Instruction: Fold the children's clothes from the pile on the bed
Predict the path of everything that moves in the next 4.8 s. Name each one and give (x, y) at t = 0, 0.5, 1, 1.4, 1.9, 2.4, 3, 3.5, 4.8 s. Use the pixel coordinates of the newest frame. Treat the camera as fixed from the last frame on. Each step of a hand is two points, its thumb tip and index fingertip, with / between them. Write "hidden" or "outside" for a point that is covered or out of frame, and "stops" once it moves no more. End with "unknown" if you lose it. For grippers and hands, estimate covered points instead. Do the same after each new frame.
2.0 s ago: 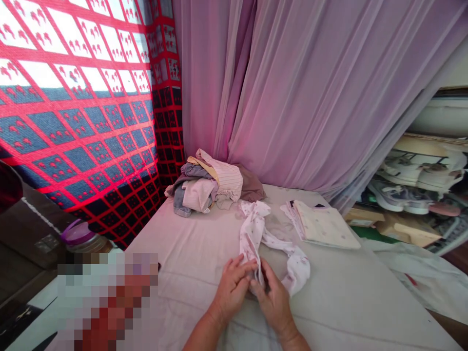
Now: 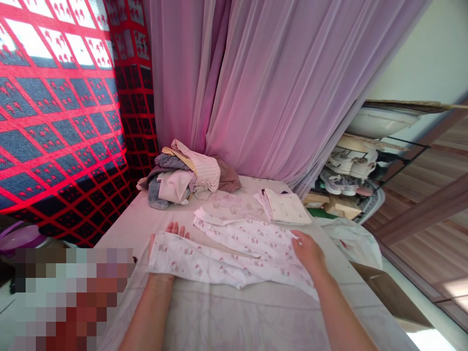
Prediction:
white patterned children's pants: (250, 252) (264, 248) (264, 251) (265, 247) (255, 250) (254, 251) (259, 248) stops
left hand: (154, 234)/(167, 223) (156, 233)/(167, 222) (161, 232)/(170, 224) (163, 230)/(171, 224) (160, 233)/(166, 227) (160, 234)/(165, 227) (157, 235)/(164, 227) (160, 233)/(165, 229) (161, 232)/(167, 223)
right hand: (292, 240)/(288, 235) (199, 221)/(199, 208) (212, 206)/(208, 197) (215, 206)/(213, 209) (192, 219)/(189, 214) (181, 220)/(183, 226) (191, 211)/(195, 205) (197, 209)/(195, 204) (293, 235)/(298, 237)

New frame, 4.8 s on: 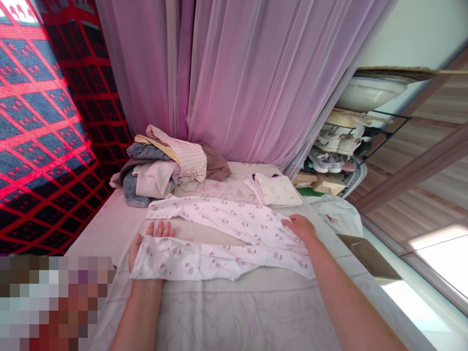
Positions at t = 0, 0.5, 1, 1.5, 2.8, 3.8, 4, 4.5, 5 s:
white patterned children's pants: (252, 237) (255, 237) (248, 238) (251, 238) (258, 246) stops
left hand: (142, 233)/(149, 222) (141, 233)/(149, 222) (142, 233)/(146, 223) (154, 244)/(155, 248) (202, 256)/(198, 255) (163, 222)/(166, 215) (166, 216)/(169, 217) (157, 228)/(157, 232) (153, 215)/(151, 218)
right hand: (285, 218)/(289, 219) (275, 227)/(271, 226) (247, 263)/(246, 252) (260, 258)/(251, 248) (301, 256)/(296, 253) (298, 232)/(303, 228) (295, 233)/(298, 224) (300, 227)/(300, 226) (294, 217)/(295, 220)

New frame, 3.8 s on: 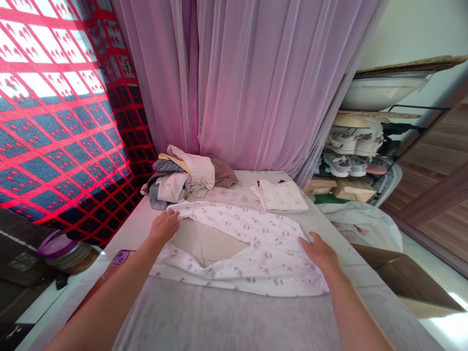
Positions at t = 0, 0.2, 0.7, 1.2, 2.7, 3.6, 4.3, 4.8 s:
left hand: (176, 222)/(179, 217) (179, 217)/(182, 218) (171, 226)/(171, 230) (170, 216)/(168, 219) (227, 241)/(227, 241) (250, 279)/(246, 281) (228, 248)/(231, 239) (219, 237)/(221, 236)
right hand: (301, 237)/(310, 234) (298, 238)/(304, 230) (304, 232)/(307, 232) (299, 222)/(301, 225) (259, 219)/(256, 214) (305, 275)/(296, 274) (302, 229)/(305, 231) (269, 236)/(267, 224)

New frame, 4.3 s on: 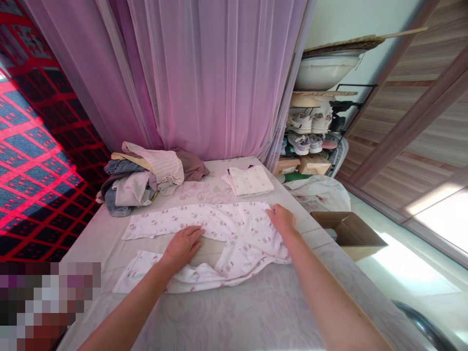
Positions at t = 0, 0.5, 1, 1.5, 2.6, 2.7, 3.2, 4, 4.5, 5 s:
white patterned children's pants: (233, 239) (231, 238) (212, 225) (211, 227) (223, 231) (222, 230) (231, 235) stops
left hand: (200, 242)/(204, 233) (190, 233)/(194, 231) (133, 236)/(142, 234) (130, 233)/(137, 231) (132, 219)/(130, 217) (135, 218)/(134, 214) (184, 224)/(183, 212) (184, 223)/(180, 210) (177, 229)/(174, 216) (174, 276)/(176, 261)
right hand: (269, 209)/(273, 210) (239, 222)/(237, 210) (216, 238)/(217, 236) (220, 239)/(220, 244) (233, 219)/(235, 209) (232, 218)/(233, 208) (212, 220)/(211, 210) (248, 219)/(248, 209) (247, 232)/(248, 221) (265, 263)/(259, 257)

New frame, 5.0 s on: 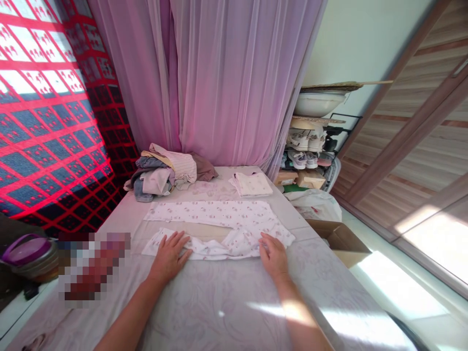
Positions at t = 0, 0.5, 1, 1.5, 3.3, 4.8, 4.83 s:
left hand: (188, 250)/(189, 240) (185, 247)/(188, 242) (185, 247)/(188, 241) (189, 251)/(188, 239) (199, 241)/(199, 242) (201, 260)/(206, 258) (199, 260)/(203, 260)
right hand: (262, 246)/(257, 242) (254, 255)/(251, 252) (259, 257)/(251, 251) (258, 252)/(253, 250) (261, 247)/(260, 251) (292, 247)/(286, 246) (291, 245)/(286, 246)

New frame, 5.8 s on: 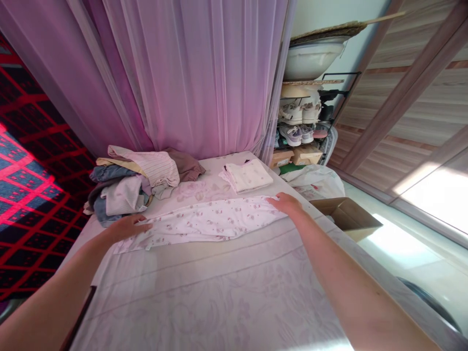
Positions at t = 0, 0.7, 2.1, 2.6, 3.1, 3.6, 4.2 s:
white patterned children's pants: (216, 220) (216, 219) (227, 238) (224, 242) (224, 242) (228, 240) (224, 236)
left hand: (150, 224)/(144, 221) (136, 230)/(134, 233) (131, 245)/(127, 244) (127, 262)/(128, 252) (124, 271)/(136, 248) (173, 262)/(176, 254) (227, 254)/(229, 254)
right hand: (267, 199)/(276, 199) (275, 198)/(276, 196) (253, 249)/(251, 251) (253, 256)/(253, 260) (252, 257)/(252, 260) (265, 254)/(259, 255) (244, 268)/(240, 260)

